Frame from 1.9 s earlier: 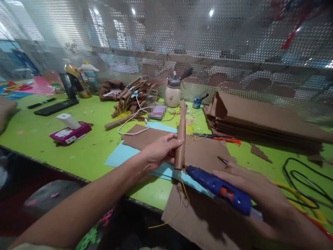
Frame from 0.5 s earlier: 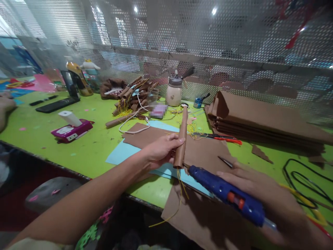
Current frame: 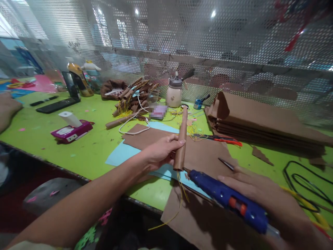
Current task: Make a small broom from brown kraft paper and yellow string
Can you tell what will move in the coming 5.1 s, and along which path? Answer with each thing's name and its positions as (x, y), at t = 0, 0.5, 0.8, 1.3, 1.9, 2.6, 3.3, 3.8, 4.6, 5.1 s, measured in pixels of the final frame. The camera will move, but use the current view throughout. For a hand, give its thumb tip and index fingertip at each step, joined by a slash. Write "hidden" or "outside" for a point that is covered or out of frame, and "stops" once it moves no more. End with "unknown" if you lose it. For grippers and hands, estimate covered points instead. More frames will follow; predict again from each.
brown paper broom with yellow string: (182, 139) (183, 139) (182, 139) (179, 134) (175, 133) (168, 119) (169, 117) (173, 118) (174, 124) (173, 124)
blue hot glue gun: (232, 199) (229, 194) (232, 196) (232, 196) (224, 144) (217, 145) stops
left hand: (188, 142)/(184, 144) (189, 143)/(186, 144) (188, 142)/(184, 144) (185, 137)/(180, 140) (181, 135)/(178, 135) (179, 130)/(174, 128) (179, 129)/(184, 138) (181, 131)/(184, 140) (177, 129)/(180, 130) (177, 129)/(181, 130)
right hand: (243, 209)/(224, 184) (244, 206)/(227, 181) (245, 208)/(227, 183) (246, 208)/(229, 183) (230, 150)/(223, 141) (179, 162)/(183, 157) (182, 156)/(185, 164) (181, 159)/(180, 157) (180, 160)/(181, 161) (183, 163)/(184, 158)

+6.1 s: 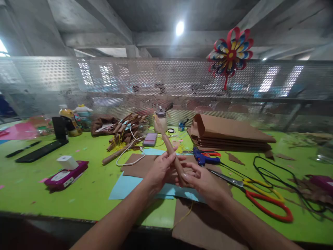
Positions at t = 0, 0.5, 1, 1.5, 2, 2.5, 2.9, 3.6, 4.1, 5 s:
brown paper broom with yellow string: (171, 149) (183, 140) (175, 151) (162, 160) (26, 175) (153, 171) (177, 165) (175, 166) (176, 164) (177, 173)
left hand: (177, 154)/(178, 149) (175, 153)/(176, 154) (176, 147)/(180, 145) (160, 145)/(162, 140) (49, 151)/(56, 149) (145, 156)/(144, 153) (121, 144)/(122, 141) (126, 174)/(127, 165) (169, 167)/(171, 163) (170, 172)/(170, 168)
right hand: (184, 176)/(179, 168) (195, 166)/(195, 157) (193, 183)/(193, 170) outside (232, 180)/(233, 188) (177, 196)/(183, 202) (201, 175)/(206, 178) (197, 176)/(202, 178) (197, 172)/(194, 172) (211, 161)/(209, 162)

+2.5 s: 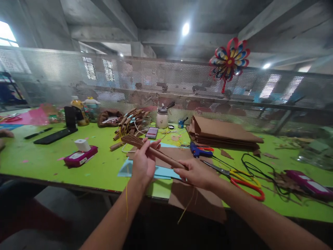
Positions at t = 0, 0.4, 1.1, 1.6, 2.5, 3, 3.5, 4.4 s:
brown paper broom with yellow string: (155, 153) (174, 153) (172, 154) (173, 152) (174, 159) (172, 157) (176, 157) (173, 158)
left hand: (149, 141)/(148, 139) (127, 133)/(129, 130) (133, 154)/(135, 146) (167, 154)/(169, 152) (168, 158)/(168, 155) (156, 141)/(153, 145) (174, 153)/(173, 150) (168, 156)/(168, 152)
right hand: (173, 171)/(178, 176) (193, 161)/(197, 164) (191, 162)/(194, 164) (190, 159)/(189, 159) (202, 150)/(201, 152) (225, 153)/(231, 161) (232, 171)/(233, 172) unknown

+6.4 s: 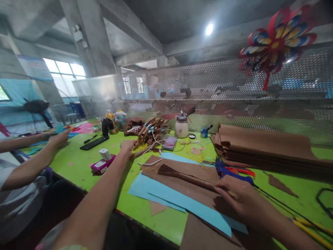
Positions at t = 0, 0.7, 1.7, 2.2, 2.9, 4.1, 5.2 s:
brown paper broom with yellow string: (190, 178) (189, 179) (186, 178) (186, 176) (190, 179) (190, 177) (188, 167)
right hand: (218, 189)/(217, 194) (217, 199)/(213, 199) (217, 194)/(217, 199) (217, 193)/(216, 196) (230, 189)/(232, 195) (231, 157)/(230, 161) (210, 183)/(198, 172)

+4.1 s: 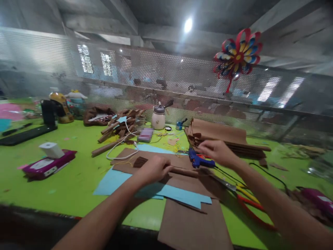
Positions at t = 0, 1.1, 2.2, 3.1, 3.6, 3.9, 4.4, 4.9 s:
brown paper broom with yellow string: (168, 169) (166, 160) (166, 164) (165, 158) (159, 153) (167, 158) (167, 155) (161, 165)
left hand: (171, 167)/(166, 172) (169, 169)/(172, 162) (175, 170)/(178, 168) (167, 163)/(172, 160) (160, 155)/(163, 152) (167, 160)/(172, 158) (152, 156)/(160, 141) (152, 166)/(156, 161)
right hand: (203, 147)/(202, 151) (186, 171)/(176, 163) (181, 174)/(175, 167) (196, 171)/(193, 169) (241, 154)/(236, 151) (212, 158)/(207, 153) (196, 168)/(194, 170) (190, 176)/(193, 184)

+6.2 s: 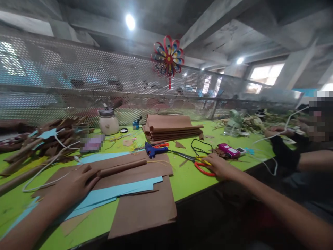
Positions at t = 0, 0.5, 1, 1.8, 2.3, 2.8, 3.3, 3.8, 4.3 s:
brown paper broom with yellow string: (107, 172) (105, 174) (102, 182) (107, 178) (112, 171) (117, 169) (106, 180) stops
large red and yellow scissors: (197, 161) (193, 154) (193, 154) (193, 154) (193, 154) (193, 154) (193, 154) (193, 154) hidden
brown kraft paper sheet: (145, 207) (145, 207) (145, 207) (145, 207) (145, 207) (145, 207) (158, 203) (161, 237) (156, 144)
left hand: (100, 174)/(100, 174) (100, 180)/(100, 179) (102, 183)/(100, 184) (111, 182)/(113, 179) (109, 177)/(109, 181) (112, 179)/(120, 169) (117, 212)/(138, 185) (124, 206)/(138, 185) (108, 174)/(112, 162)
right hand: (207, 164)/(203, 161) (158, 195)/(153, 188) (172, 180)/(163, 183) (155, 151)/(154, 153) (147, 156)/(148, 160) (185, 166)/(179, 161) (177, 185)/(166, 183) (181, 178)/(175, 178) (178, 141)/(173, 134)

